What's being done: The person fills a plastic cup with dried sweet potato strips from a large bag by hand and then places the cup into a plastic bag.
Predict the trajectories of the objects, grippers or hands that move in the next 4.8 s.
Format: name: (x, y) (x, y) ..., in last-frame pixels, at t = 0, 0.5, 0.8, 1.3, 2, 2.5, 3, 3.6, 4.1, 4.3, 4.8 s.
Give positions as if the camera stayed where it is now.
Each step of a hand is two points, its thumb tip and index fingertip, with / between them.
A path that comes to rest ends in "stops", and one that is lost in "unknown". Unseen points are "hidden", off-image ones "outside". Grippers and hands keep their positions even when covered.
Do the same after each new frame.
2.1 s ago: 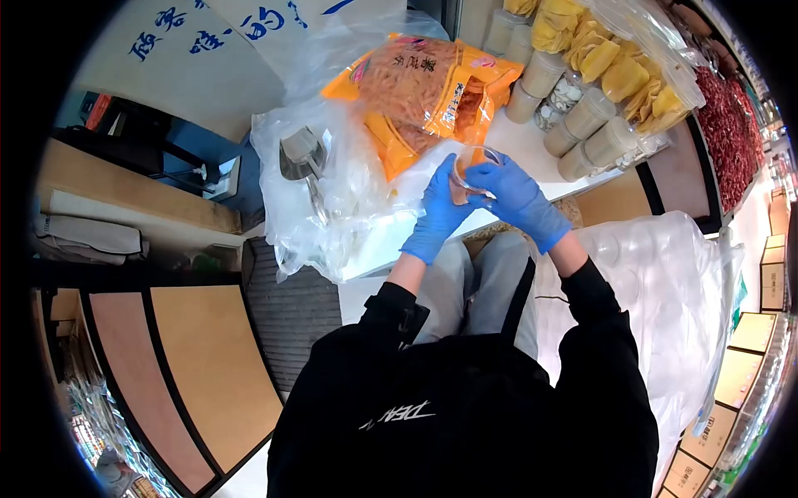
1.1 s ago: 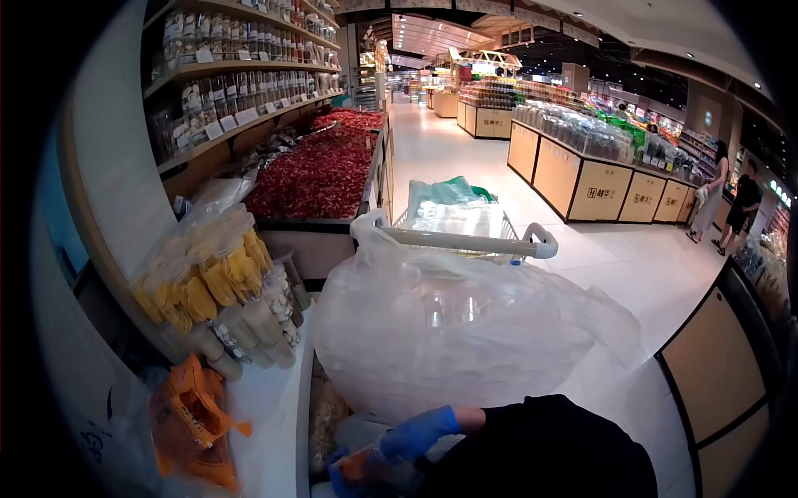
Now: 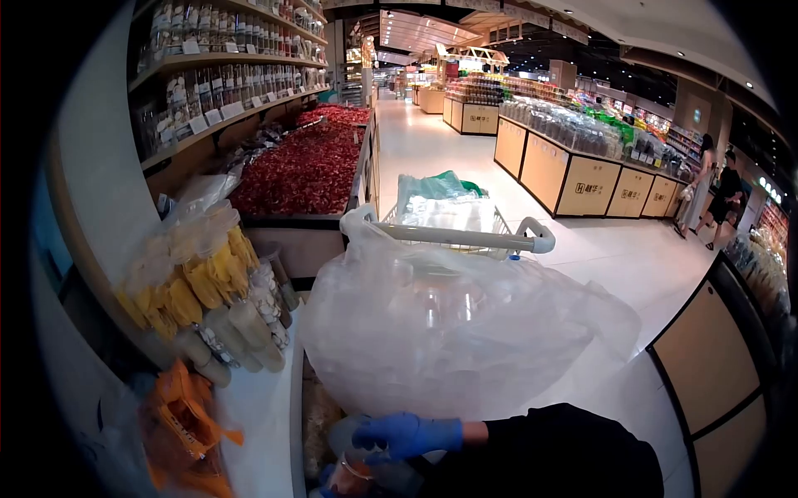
clear plastic cup: (354, 472) (328, 434) (341, 430) (295, 423) (254, 459) (227, 494) (212, 486) (194, 471) stops
left hand: (332, 465)/(343, 450) (331, 473)/(340, 459) (342, 481)/(337, 470) (324, 479)/(317, 476) outside/(280, 491) (277, 474)/(236, 474) (269, 470)/(236, 472) (223, 471)/(218, 462) (197, 449)/(204, 445) (197, 446)/(204, 444) (223, 459)/(203, 455)
right hand: (367, 463)/(360, 444) (351, 422)/(337, 415) (351, 413)/(334, 407) (341, 387)/(322, 383) (274, 400)/(263, 395) (245, 441)/(239, 442) (231, 450)/(228, 444) (193, 415)/(177, 403) (190, 410)/(182, 404) (188, 411)/(179, 407) (191, 401)/(181, 392)

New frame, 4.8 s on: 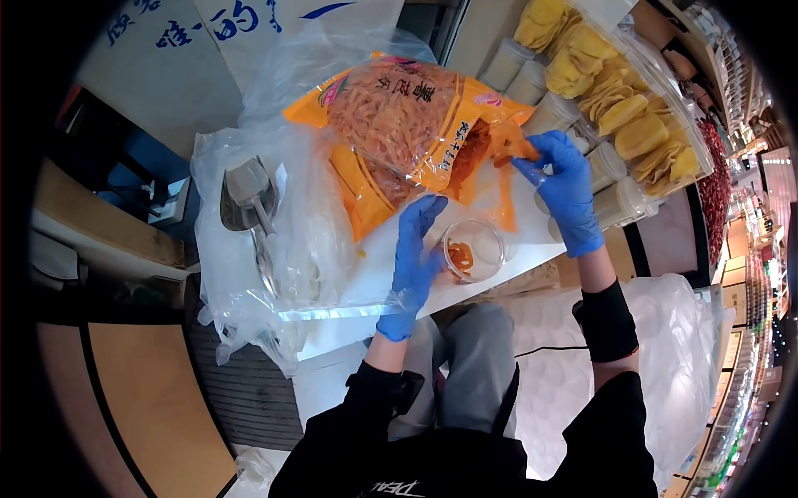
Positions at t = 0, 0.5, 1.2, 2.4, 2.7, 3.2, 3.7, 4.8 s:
clear plastic cup: (468, 251) (469, 252) (466, 304) (458, 290) (460, 290) (466, 270) (456, 238) (466, 232)
handful of dried sweet potato strips: (514, 149) (500, 234) (470, 304) (453, 290) (455, 291) (456, 276) hidden hidden
single dried sweet potato strip: hidden hidden (427, 383) (493, 342) (514, 327) (471, 257) hidden hidden
left hand: (460, 246)/(431, 198) (491, 283)/(452, 214) (481, 336)/(442, 270) (476, 322)/(437, 257) (479, 328)/(438, 257) (486, 294)/(454, 225) (437, 253)/(437, 234) (466, 263)/(438, 200)
right hand: (517, 161)/(525, 143) (518, 248)/(506, 219) (491, 313)/(465, 282) (449, 388)/(440, 382) (524, 329)/(538, 313) (485, 253)/(471, 237) (475, 222)/(459, 208) (465, 162)/(459, 115)

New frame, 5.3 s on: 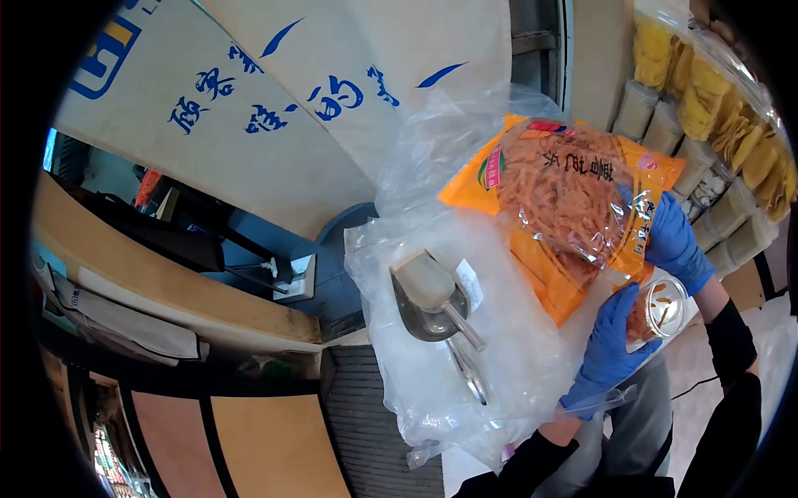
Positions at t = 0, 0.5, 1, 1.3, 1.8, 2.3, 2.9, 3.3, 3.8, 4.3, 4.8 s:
clear plastic cup: (656, 310) (654, 310) (656, 311) (655, 310) (652, 310) (642, 321) (660, 315) stops
pinch of dried sweet potato strips: hidden hidden hidden (670, 215) (693, 238) (677, 315) hidden hidden hidden hidden hidden
left hand: (656, 339)/(632, 284) (656, 339)/(631, 285) (657, 343)/(631, 289) (656, 342)/(632, 288) (653, 342)/(632, 289) (647, 347)/(620, 303) (657, 350)/(627, 296) stops
right hand: (639, 238)/(634, 202) (639, 224)/(635, 198) (654, 225)/(646, 215) (660, 217)/(656, 210) (688, 236)/(684, 225) (680, 326)/(661, 306) (697, 269)/(686, 248) (642, 246)/(633, 221) (703, 244)/(697, 225) (690, 288)/(680, 267) (640, 261)/(634, 237)

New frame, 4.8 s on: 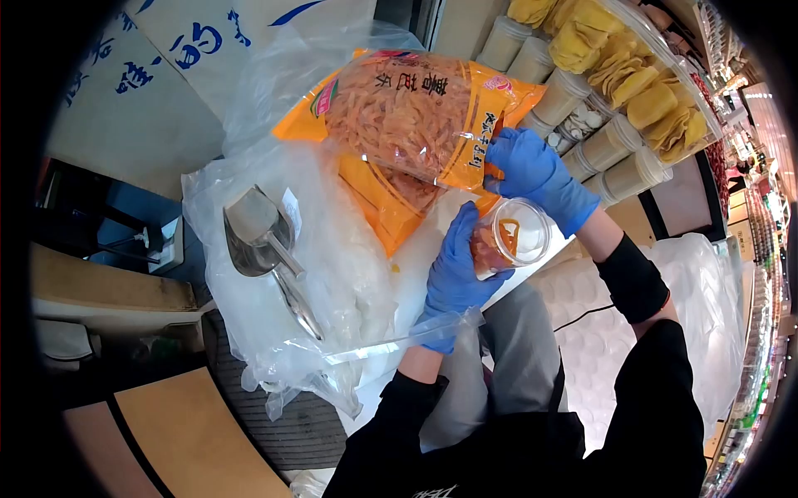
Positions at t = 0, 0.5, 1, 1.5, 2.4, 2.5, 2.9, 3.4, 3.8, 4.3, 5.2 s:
clear plastic cup: (510, 237) (510, 235) (510, 234) (504, 228) (485, 218) (485, 219) (493, 217) (494, 218) (483, 229) (496, 231) (496, 231)
small bunch of dried sweet potato strips: hidden hidden hidden (516, 121) (488, 198) (487, 205) (504, 213) (491, 222) hidden hidden hidden
small piece of dried sweet potato: hidden hidden hidden hidden hidden hidden hidden (436, 234) (436, 234) (405, 253) (538, 193)
right hand: (486, 180)/(476, 155) (484, 177)/(470, 155) (488, 160)/(479, 140) (527, 124)/(524, 108) (512, 211)/(506, 206) (506, 217)/(493, 206) (537, 196)/(509, 178) (522, 211)/(513, 193) (501, 225)/(480, 210) (424, 264)/(420, 256) (534, 202)/(527, 188)

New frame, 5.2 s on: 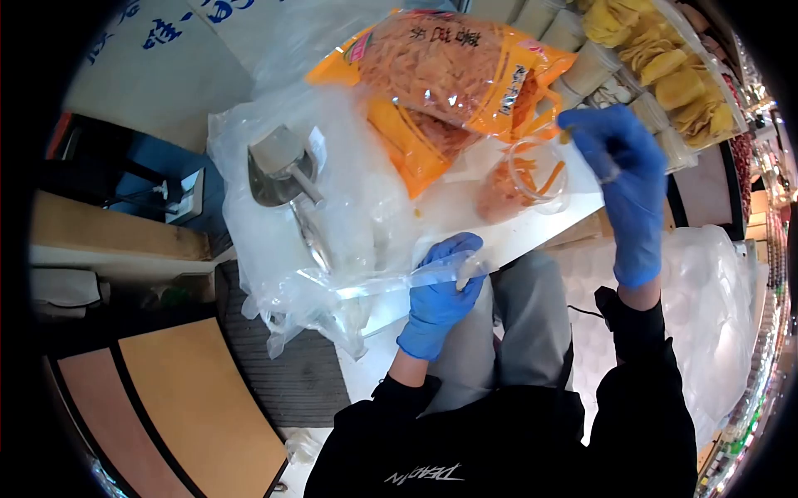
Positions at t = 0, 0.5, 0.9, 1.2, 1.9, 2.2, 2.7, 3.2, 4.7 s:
pinch of dried sweet potato strips: hidden hidden hidden hidden hidden (540, 77) (536, 166) hidden hidden
left hand: (482, 267)/(474, 239) (536, 209)/(492, 156) (532, 214)/(491, 160) (532, 214)/(490, 158) (531, 215)/(490, 162) (531, 214)/(491, 161) (534, 219)/(494, 162) (531, 217)/(491, 159) (519, 214)/(480, 168)
right hand: (560, 144)/(554, 129) (563, 181)/(559, 170) (594, 167)/(584, 144) (533, 108)/(527, 86) (523, 111)/(516, 97) (547, 85)/(544, 73) (552, 172)/(540, 155) (520, 187)/(516, 181) (551, 175)/(547, 166)

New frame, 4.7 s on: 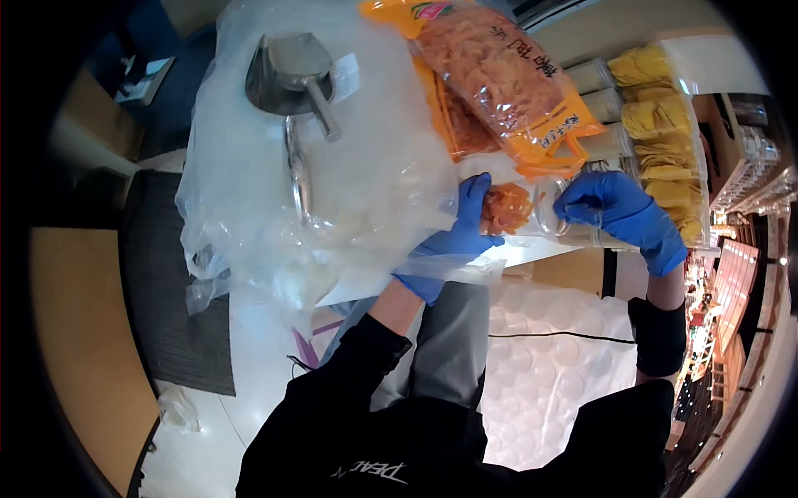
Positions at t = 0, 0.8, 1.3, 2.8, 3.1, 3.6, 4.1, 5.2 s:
pinch of dried sweet potato strips: hidden hidden (576, 141) (533, 202) stops
right hand: (566, 218)/(564, 209) (529, 163)/(531, 130) (574, 149)/(573, 130) (595, 184)/(587, 161) (593, 204)/(579, 179) (539, 152)/(550, 111) (523, 124)/(526, 90) (570, 137)/(578, 129)

